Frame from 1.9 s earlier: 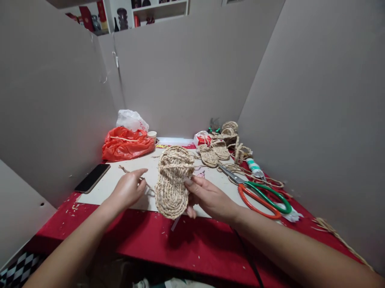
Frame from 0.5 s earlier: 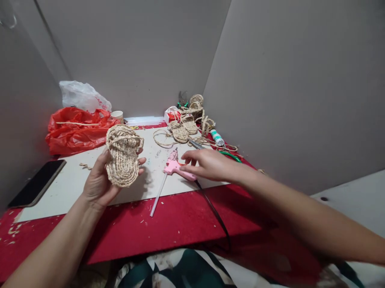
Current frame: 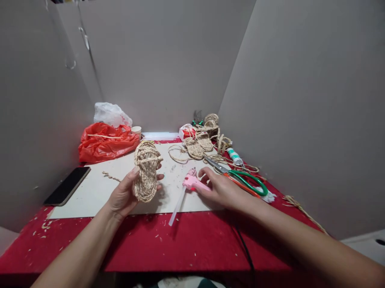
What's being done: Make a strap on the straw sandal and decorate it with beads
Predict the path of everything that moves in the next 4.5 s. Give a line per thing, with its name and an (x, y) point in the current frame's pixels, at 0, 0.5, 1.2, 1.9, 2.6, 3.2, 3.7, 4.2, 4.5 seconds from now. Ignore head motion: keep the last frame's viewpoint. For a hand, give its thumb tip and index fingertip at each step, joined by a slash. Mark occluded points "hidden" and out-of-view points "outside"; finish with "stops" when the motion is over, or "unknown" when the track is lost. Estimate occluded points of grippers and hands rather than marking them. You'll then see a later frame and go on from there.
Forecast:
woven straw sandal: (147, 171) (152, 170) (159, 175) (159, 174) (155, 171) (152, 170) (152, 171) (159, 176) (160, 178)
pink hot glue gun: (192, 181) (234, 174) (193, 178) (193, 179) (192, 180) (190, 184) (190, 183) (191, 183) (191, 180)
left hand: (141, 169)/(151, 160) (154, 177)/(151, 161) (160, 179)/(159, 165) (163, 180)/(162, 168) (162, 182)/(151, 165) (157, 183)/(144, 162) (161, 180)/(147, 163) (162, 181)/(161, 173) (163, 181)/(166, 177)
right hand: (197, 185)/(200, 179) (214, 187)/(204, 176) (186, 196)/(191, 201) (185, 194)/(182, 198) (186, 195)/(180, 196) (183, 197)/(185, 204) (184, 197)/(180, 198) (184, 198)/(179, 196) (183, 195)/(181, 197)

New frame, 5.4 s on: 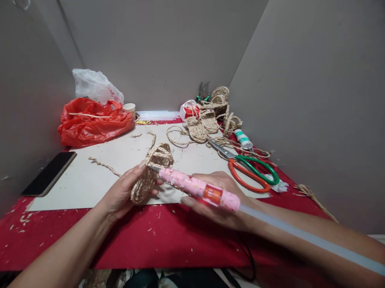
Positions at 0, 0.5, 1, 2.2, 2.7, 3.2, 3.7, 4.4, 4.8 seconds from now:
woven straw sandal: (150, 175) (152, 176) (154, 176) (157, 178) (159, 180) (147, 169) (122, 160) (123, 171) (122, 173)
pink hot glue gun: (199, 189) (193, 189) hidden (189, 195) (188, 191) (199, 196) (194, 173) (200, 188) (208, 209)
left hand: (147, 165)/(157, 170) (150, 164)/(160, 171) (152, 167)/(161, 170) (154, 165)/(165, 166) (155, 168)/(165, 168) (141, 161)/(152, 158) (101, 150)/(129, 141) (101, 159)/(131, 154) (100, 161)/(136, 155)
right hand: (183, 198)/(183, 201) (179, 198)/(191, 203) unknown

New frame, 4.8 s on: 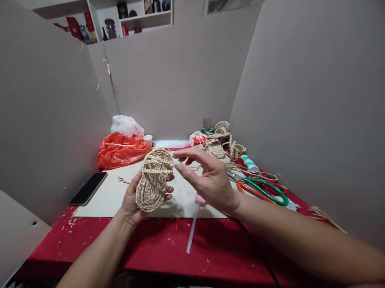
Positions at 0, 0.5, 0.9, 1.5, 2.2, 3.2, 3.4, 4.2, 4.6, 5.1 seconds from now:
woven straw sandal: (155, 180) (158, 185) (160, 185) (167, 180) (170, 185) (173, 190) (173, 191) (153, 172) (154, 173) (167, 189)
left hand: (143, 171)/(163, 169) (150, 173)/(167, 174) (149, 171)/(170, 178) (162, 177)/(166, 176) (166, 178)/(166, 176) (175, 188)/(171, 195) (177, 191)/(172, 195) (145, 169)/(143, 173) (144, 170)/(145, 171) (135, 186)/(135, 180)
right hand: (176, 167)/(174, 156) (168, 180)/(167, 175) (171, 179)/(180, 184) (179, 164)/(178, 165) (178, 178)/(183, 181) (173, 193)/(177, 202) (174, 196)/(178, 206) (172, 182)/(169, 177) (157, 187)/(153, 179) (173, 180)/(168, 183)

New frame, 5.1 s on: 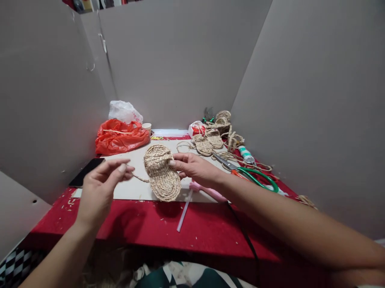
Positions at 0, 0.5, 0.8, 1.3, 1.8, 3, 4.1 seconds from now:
woven straw sandal: (161, 173) (168, 184) (174, 182) (174, 182) (172, 185) (176, 186) (169, 193)
left hand: (130, 168)/(131, 163) (167, 174)/(168, 153) (174, 172)/(170, 155) (174, 170)/(172, 160) (171, 165)/(168, 157) (174, 177)/(170, 163) (168, 176)/(167, 172)
right hand: (168, 165)/(163, 167) (172, 176)/(165, 178) (176, 175)/(169, 177) (176, 177)/(170, 179) (175, 178)/(168, 181) (176, 179)/(168, 175) (176, 184)/(173, 184)

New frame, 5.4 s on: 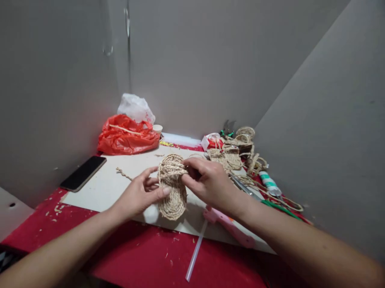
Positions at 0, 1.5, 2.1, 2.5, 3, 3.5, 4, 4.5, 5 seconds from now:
woven straw sandal: (173, 187) (215, 172) (170, 187) (183, 181) (186, 189) (185, 190) (185, 191) (190, 192) (189, 191)
left hand: (170, 187)/(164, 169) (182, 187)/(189, 176) (178, 186)/(175, 174) (186, 176)/(188, 167) (191, 186)/(192, 180) (196, 191)/(191, 178) (203, 196)/(193, 181) (205, 207)/(197, 192) (204, 206)/(192, 181)
right hand: (185, 173)/(180, 171) (230, 188)/(217, 185) (209, 196)/(203, 203) (223, 203)/(224, 185) (207, 186)/(203, 186) (205, 192)/(205, 189) (205, 199)/(206, 191) (204, 197)/(207, 184) (200, 200)/(203, 182)

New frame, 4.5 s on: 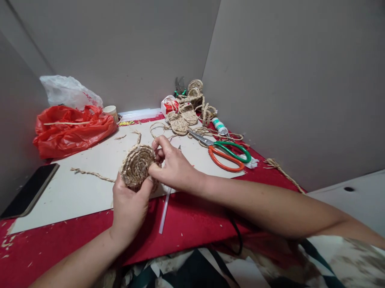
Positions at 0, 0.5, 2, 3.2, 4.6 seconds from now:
woven straw sandal: (139, 167) (139, 167) (129, 166) (137, 171) (132, 167)
left hand: (155, 174)/(146, 164) (154, 174)/(140, 155) (135, 166)/(133, 150) (146, 173)/(142, 154) (144, 166)/(141, 150)
right hand: (153, 166)/(153, 153) (152, 170)/(150, 152) (152, 157)/(146, 128) unknown

